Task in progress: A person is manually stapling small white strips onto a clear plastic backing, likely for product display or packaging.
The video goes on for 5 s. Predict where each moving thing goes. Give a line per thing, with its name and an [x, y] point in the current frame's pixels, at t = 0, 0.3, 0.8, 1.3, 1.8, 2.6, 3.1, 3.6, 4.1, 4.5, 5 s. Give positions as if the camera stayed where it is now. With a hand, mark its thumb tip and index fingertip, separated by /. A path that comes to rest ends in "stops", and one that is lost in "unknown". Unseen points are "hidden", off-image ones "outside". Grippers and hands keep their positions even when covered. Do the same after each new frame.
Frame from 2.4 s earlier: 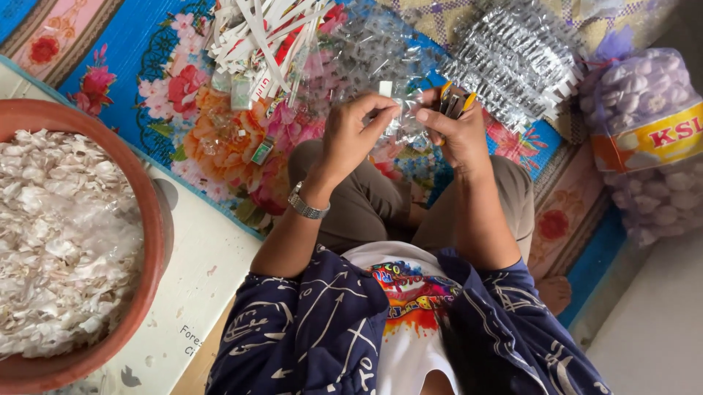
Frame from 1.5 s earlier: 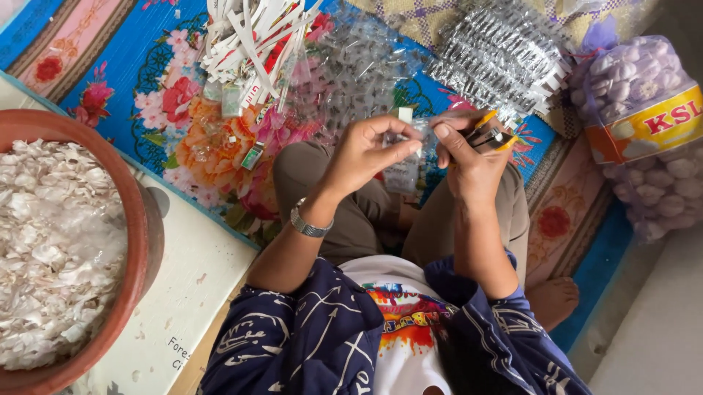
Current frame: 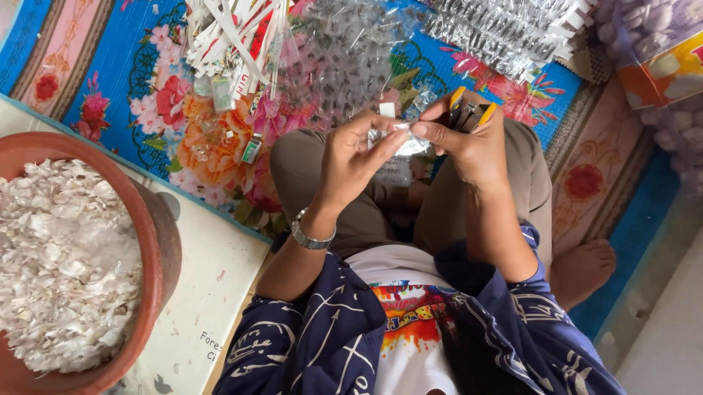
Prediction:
yellow and black stapler: [467, 112] [481, 124] [487, 97] [495, 60] [507, 7] [523, 11] [529, 38] hidden hidden hidden [557, 17]
clear sachet strip with white tab: [398, 147] [406, 142] [403, 131] [413, 81] [408, 93] [415, 100] [413, 137] [401, 37] [432, 64] [442, 63] [447, 84]
left hand: [400, 132]/[406, 129] [407, 129]/[412, 134] [428, 65]/[415, 65] [401, 6]/[404, 26] [417, 41]/[427, 20] [416, 52]/[429, 30] [408, 81]/[430, 58] unknown
right hand: [411, 128]/[426, 114] [430, 137]/[426, 121] unknown

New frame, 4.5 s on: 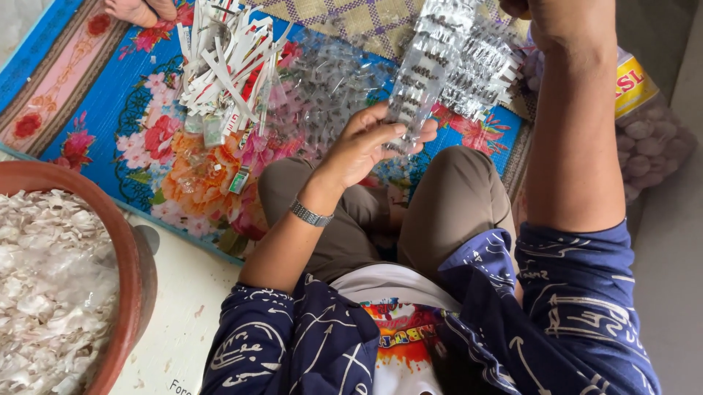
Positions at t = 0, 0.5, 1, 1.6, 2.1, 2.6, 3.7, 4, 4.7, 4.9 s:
yellow and black stapler: hidden [505, 31] [511, 34] [505, 32] [460, 33] [438, 42] [497, 124] [549, 113] [516, 113] [515, 112]
clear sachet strip with white tab: [428, 72] [435, 82] [434, 103] [434, 92] [425, 94] [426, 97] [432, 136] [438, 140] stops
left hand: [404, 132]/[419, 108] [422, 131]/[431, 98] [416, 133]/[423, 98] [419, 138]/[429, 115] [434, 125]/[430, 131] [438, 121]/[445, 100] [423, 141]/[426, 106] [422, 145]/[425, 118] [449, 120]/[449, 108] [441, 111]/[440, 112]
right hand: [460, 8]/[515, 22] [452, 51]/[464, 51] [456, 47]/[469, 56] [452, 44]/[467, 51] [420, 46]/[437, 51] [420, 48]/[453, 63] [440, 131]/[453, 123] [475, 120]/[492, 116] [452, 109]/[470, 117] [455, 110]/[473, 121]

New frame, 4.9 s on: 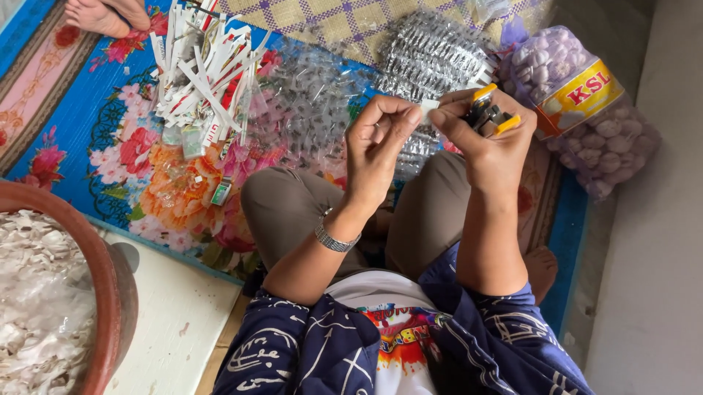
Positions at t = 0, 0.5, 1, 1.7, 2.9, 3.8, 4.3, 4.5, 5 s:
yellow and black stapler: [489, 113] [481, 104] [490, 102] [496, 102] [468, 133] [482, 149] [482, 143] [476, 143] [491, 143]
clear sachet strip with white tab: [417, 140] [425, 138] [429, 137] [429, 136] [427, 165] [435, 170] stops
left hand: [417, 114]/[417, 114] [420, 115]/[420, 115] [419, 118]/[423, 112] [419, 114]/[421, 107] [438, 152]/[430, 154] [444, 167]/[439, 161] [440, 162]/[437, 161] stops
right hand: [431, 112]/[449, 122] [432, 112]/[447, 116] [454, 106]/[454, 116] [447, 112]/[454, 113] [445, 140]/[451, 143] [452, 170]/[467, 146] [453, 161]/[468, 137] [451, 162]/[465, 139] [469, 164]/[478, 141]

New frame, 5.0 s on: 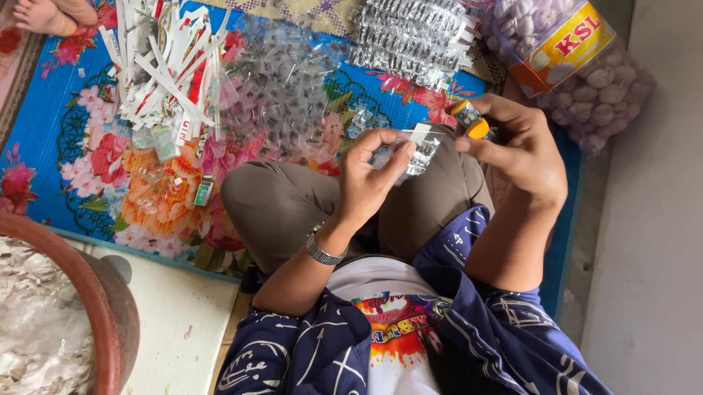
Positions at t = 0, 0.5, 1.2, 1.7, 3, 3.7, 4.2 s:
yellow and black stapler: [470, 120] [445, 149] [431, 155] [373, 175] hidden [437, 67] [417, 67]
clear sachet strip with white tab: [416, 154] [401, 158] [390, 162] [353, 182] hidden hidden hidden
small clear plastic piece: [364, 121] [364, 121] [364, 121] [364, 121] [364, 121] [361, 116] [362, 85]
left hand: [412, 147]/[411, 144] [422, 154]/[419, 146] [415, 182]/[403, 125] [367, 192]/[348, 152] [340, 149]/[342, 144] [360, 111]/[347, 100] [352, 83]/[352, 87]
right hand: [448, 145]/[456, 118] [416, 178]/[427, 137] [402, 179]/[408, 146] [358, 191]/[358, 173] outside [418, 64]/[424, 70] [396, 75]/[400, 79]

